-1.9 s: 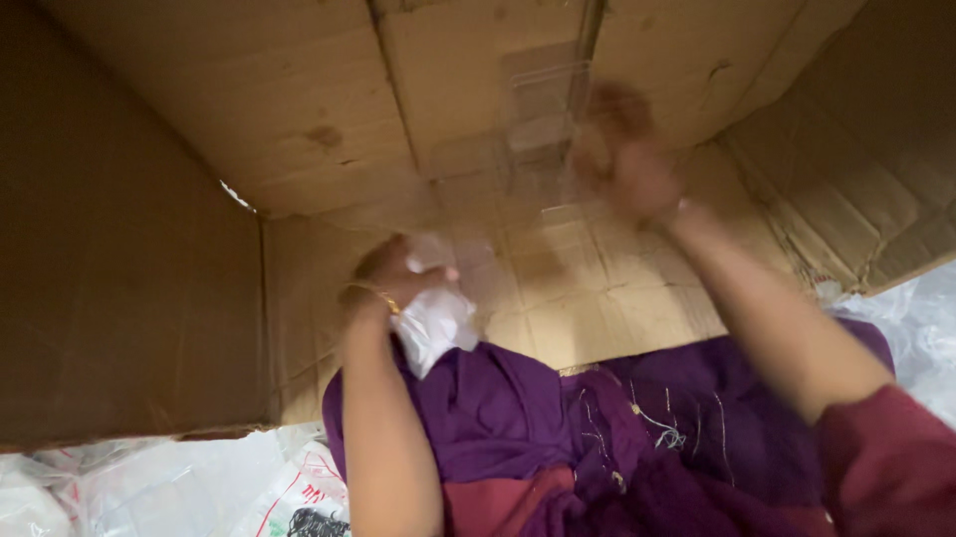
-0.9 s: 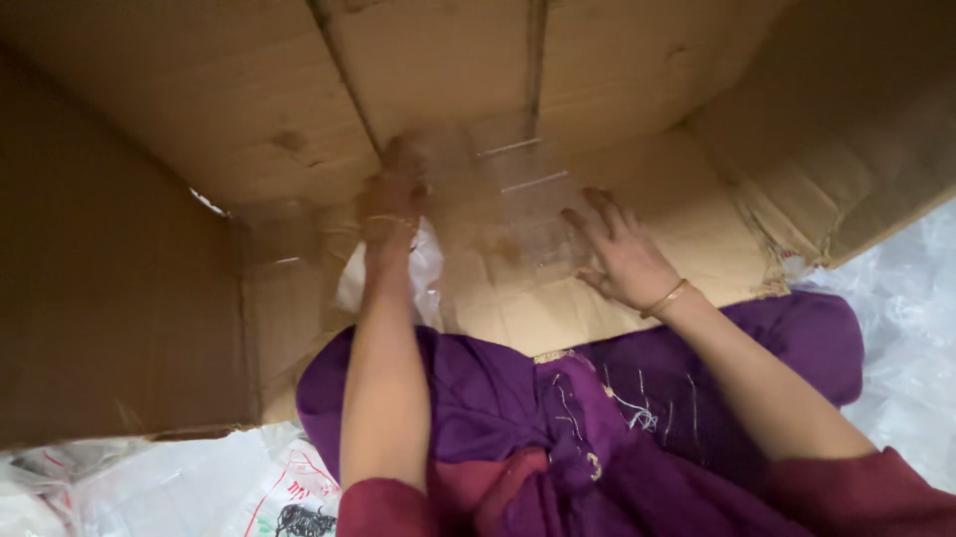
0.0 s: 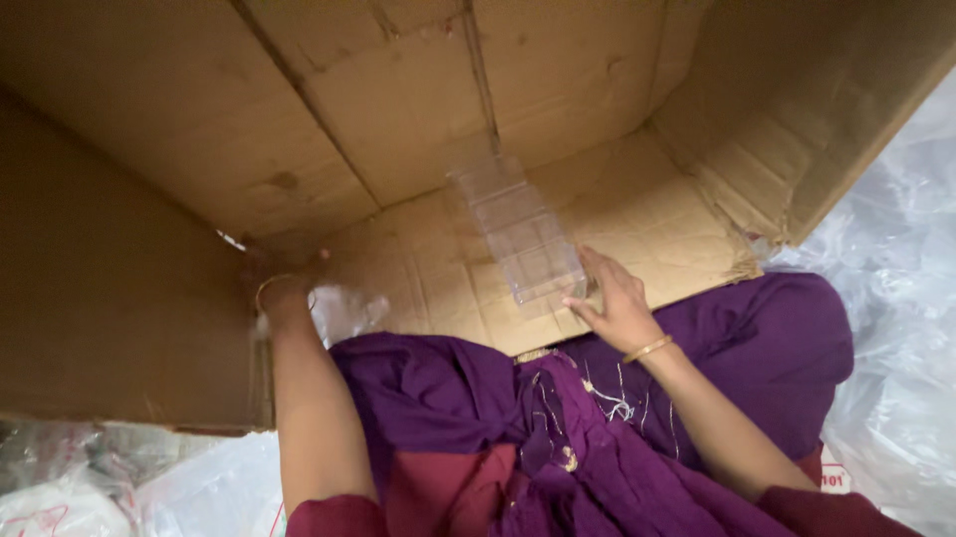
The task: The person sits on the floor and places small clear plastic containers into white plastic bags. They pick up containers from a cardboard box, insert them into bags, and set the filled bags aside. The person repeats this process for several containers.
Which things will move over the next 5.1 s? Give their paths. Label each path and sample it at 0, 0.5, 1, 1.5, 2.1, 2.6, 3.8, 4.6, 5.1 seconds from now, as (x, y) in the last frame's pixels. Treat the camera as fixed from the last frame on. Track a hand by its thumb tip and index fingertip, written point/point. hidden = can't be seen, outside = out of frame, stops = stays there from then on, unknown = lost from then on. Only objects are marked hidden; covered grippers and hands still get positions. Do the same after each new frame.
bunch of white plastic bags: (341, 313) (345, 322) (343, 429) (500, 395) (527, 429) (551, 445) (506, 415) (499, 431) (494, 412)
clear plastic container: (284, 261) (424, 239) (580, 304) (558, 307) (558, 307) (558, 307) (558, 307) (558, 307) (544, 317)
thin translucent plastic bag: hidden hidden hidden hidden hidden hidden (552, 358) (560, 365) (540, 341)
left hand: (328, 264)/(277, 245) (444, 268)/(398, 231) (492, 437)/(483, 392) (545, 331)/(544, 314) (576, 349)/(563, 361) (563, 372)/(564, 377) (515, 337)/(520, 329) (514, 344)/(506, 319) (508, 325)/(502, 309)
right hand: (567, 303)/(586, 246) (635, 299)/(635, 246) (572, 323)/(594, 251) (574, 358)/(582, 303) (595, 365)/(584, 357) (600, 361)/(589, 359) (596, 299)/(604, 295) (619, 310)/(624, 298) (593, 287)/(601, 281)

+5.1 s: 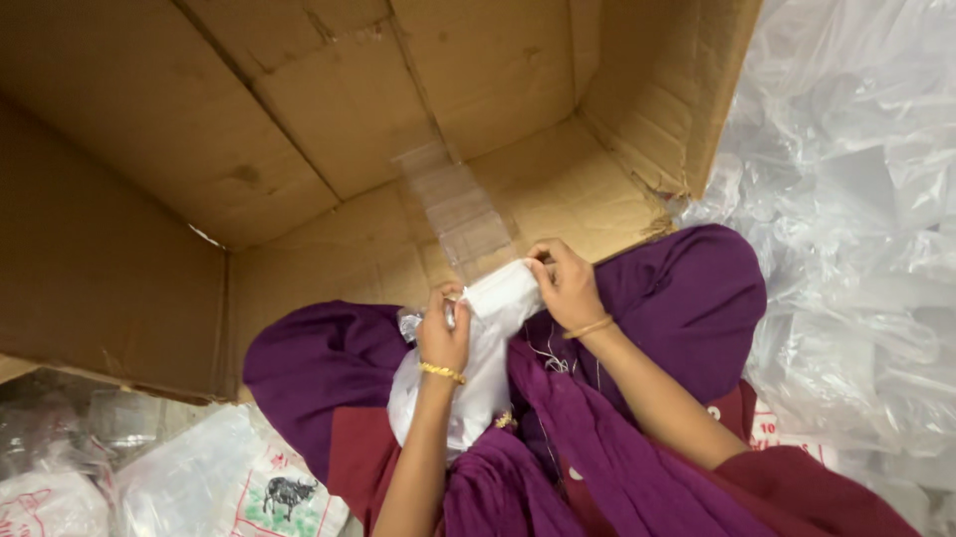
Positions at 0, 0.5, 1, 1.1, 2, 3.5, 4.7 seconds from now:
bunch of white plastic bags: (448, 380) (443, 392) (507, 382) (518, 378) (503, 406) (536, 382) (511, 305)
clear plastic container: (493, 291) (518, 340) (943, 175) outside hidden hidden hidden
clear plastic container: (475, 242) (475, 242) (475, 242) (475, 242) (475, 242) outside hidden
clear plastic container: (459, 216) (459, 216) (459, 216) (459, 216) (459, 216) (459, 216) (495, 213)
thin translucent plastic bag: (490, 313) (511, 353) (946, 166) outside hidden hidden hidden
thin translucent plastic bag: hidden hidden hidden hidden (542, 355) outside hidden
left hand: (461, 302)/(456, 288) (480, 306)/(475, 304) (568, 312)/(572, 299) (579, 310)/(576, 308) (491, 321)/(482, 324) (571, 305)/(578, 302) (459, 214)/(442, 201)
right hand: (532, 258)/(540, 252) (550, 280)/(537, 287) outside outside (610, 291)/(597, 309) outside (541, 191)/(515, 172)

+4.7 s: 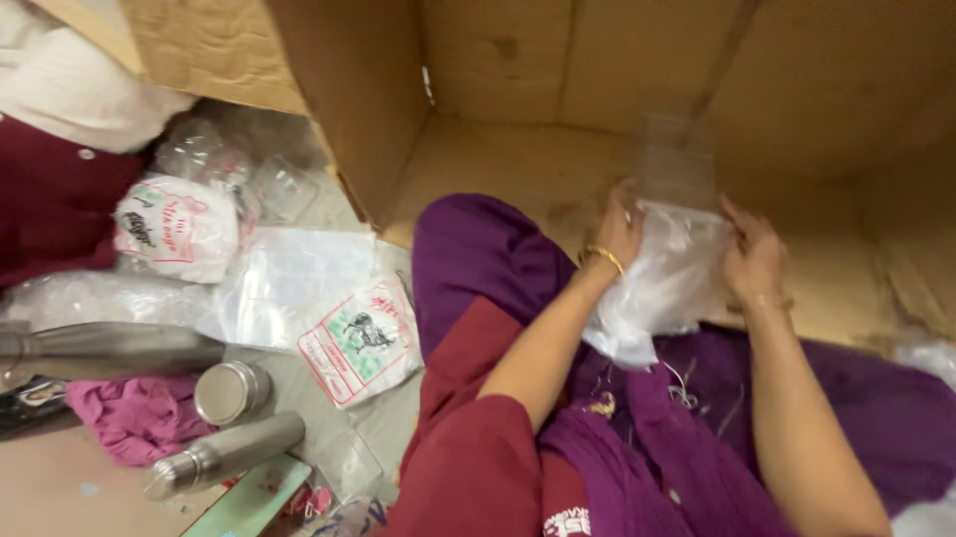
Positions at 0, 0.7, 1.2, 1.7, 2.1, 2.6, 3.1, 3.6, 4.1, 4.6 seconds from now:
bunch of white plastic bags: (630, 313) (564, 397) (619, 392) (633, 398) (629, 392) (575, 321) (583, 329) (587, 352) (579, 350) (653, 387)
clear plastic container: (680, 224) (648, 414) outside hidden hidden hidden hidden hidden hidden hidden
clear plastic container: (677, 176) (677, 176) (677, 176) (677, 176) (677, 176) (677, 176) (649, 218) (651, 337) (690, 357) outside
thin translucent plastic bag: (675, 268) (641, 406) outside hidden hidden hidden hidden hidden hidden hidden
thin translucent plastic bag: hidden hidden hidden hidden hidden (641, 284) (628, 286) (640, 338) (667, 361) outside
left hand: (644, 203)/(635, 182) (662, 309)/(667, 306) (693, 349)/(700, 347) (715, 346)/(706, 350) (685, 327)/(685, 342) (611, 225)/(602, 221) (596, 228)/(585, 192) (621, 275)/(634, 271) (640, 296)/(642, 298) (720, 355)/(738, 341)
right hand: (742, 233)/(731, 199) (713, 356)/(667, 342) outside (716, 374)/(716, 362) (720, 354)/(715, 346) (717, 240)/(709, 234) (684, 263)/(691, 225) (716, 327)/(721, 305) (712, 352)/(698, 338) outside

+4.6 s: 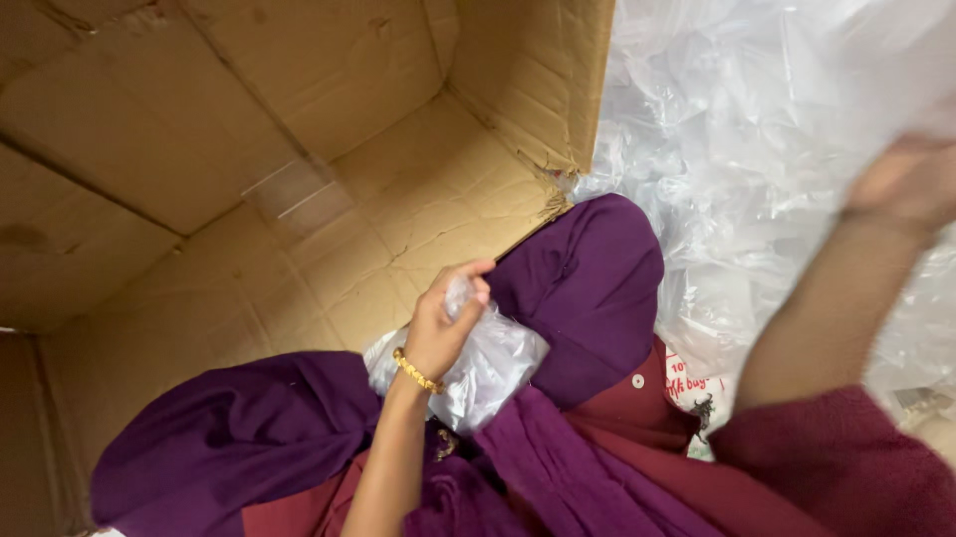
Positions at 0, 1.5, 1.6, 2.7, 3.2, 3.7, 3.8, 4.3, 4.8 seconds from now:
bunch of white plastic bags: (471, 365) (385, 345) (388, 350) (454, 375) (475, 378) (498, 358) (505, 365) (473, 372) (446, 366)
clear plastic container: (309, 204) (329, 213) (330, 209) (493, 315) (815, 132) hidden hidden hidden hidden
thin translucent plastic bag: hidden (387, 266) (392, 264) (486, 312) (807, 124) hidden hidden hidden hidden
thin translucent plastic bag: hidden hidden hidden hidden hidden hidden (527, 363) (501, 364) (473, 350)
left hand: (487, 293)/(490, 268) (302, 232)/(294, 215) (311, 240)/(305, 229) (414, 290)/(416, 295) (479, 287)/(479, 274) (464, 258)/(490, 259) (472, 272)/(479, 258) (448, 301)/(449, 273) (413, 292)/(417, 278)
right hand: (918, 94)/(886, 81) (378, 185)/(354, 164) (393, 197)/(371, 169) (487, 262)/(481, 264) (833, 146)/(815, 121) (526, 302)/(513, 261) (503, 297)/(496, 277) (496, 302)/(488, 294) (468, 263)/(464, 259)

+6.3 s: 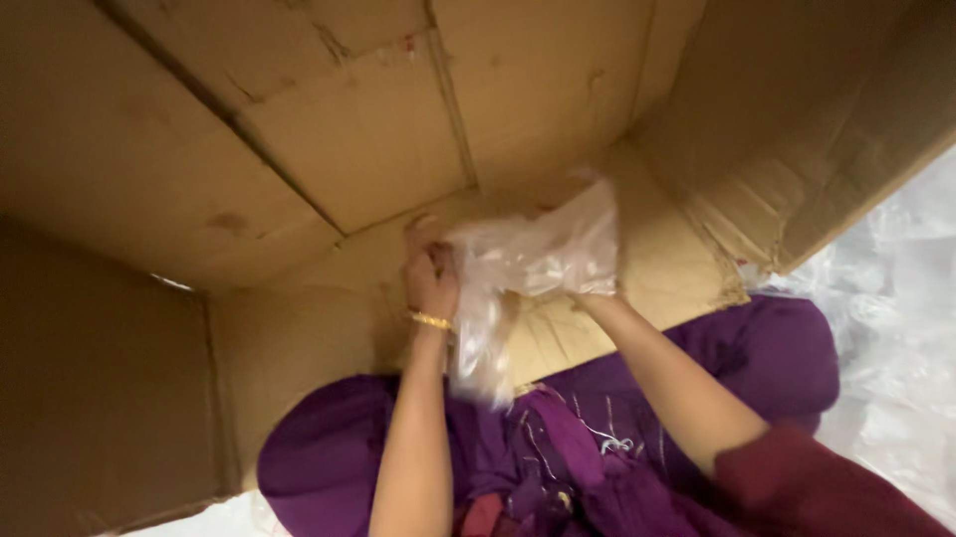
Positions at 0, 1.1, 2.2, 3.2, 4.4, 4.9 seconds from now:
large cardboard box: (403, 179) (403, 179) (403, 179) (403, 179) (327, 116) (345, 109)
bunch of white plastic bags: (478, 343) (609, 407) (491, 396) hidden hidden hidden
cow-printed packet of milk bags: outside outside (330, 509) (455, 520) hidden hidden
left hand: (445, 247)/(443, 235) (598, 308)/(610, 292) (341, 436)/(333, 419) (667, 458)/(682, 430) (356, 422)/(226, 403) (219, 299)/(160, 287)
right hand: (550, 242)/(546, 233) outside (550, 398)/(510, 375) (608, 354)/(567, 328) (455, 265)/(418, 254) (692, 163)/(731, 113)

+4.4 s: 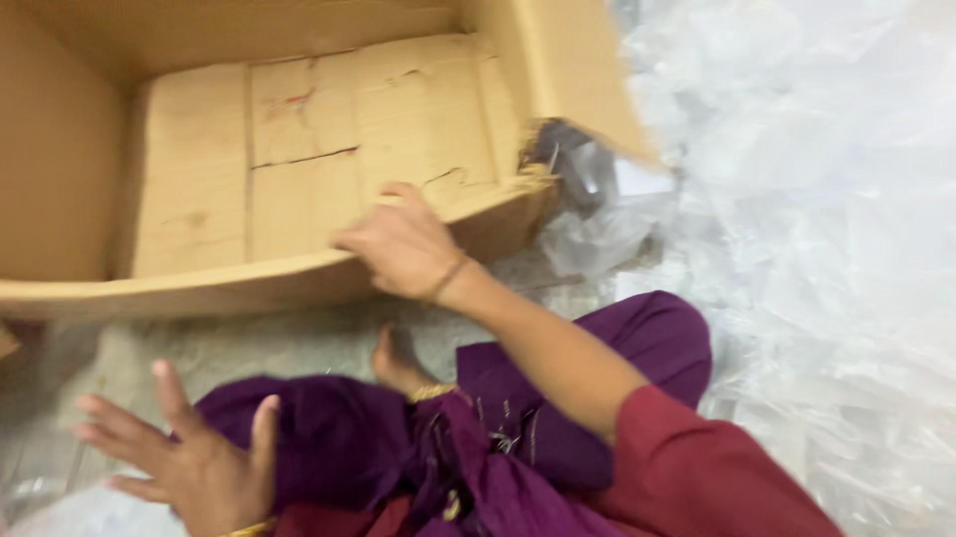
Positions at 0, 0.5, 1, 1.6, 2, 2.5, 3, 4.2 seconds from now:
large cardboard box: (299, 149) (316, 148) (234, 155) (237, 143) (244, 118) (249, 112) (273, 121) (237, 141)
bagged clear container: hidden hidden (539, 113) (539, 113) (556, 114) (658, 137) (687, 95) hidden
left hand: (278, 400)/(163, 364) (186, 295)/(137, 279) unknown
right hand: (382, 269)/(350, 256) (568, 193)/(603, 159) (398, 289)/(406, 233) (467, 156)/(469, 125) (507, 174)/(523, 129) (587, 191)/(618, 153) (498, 78)/(490, 49) (538, 222)/(529, 191)

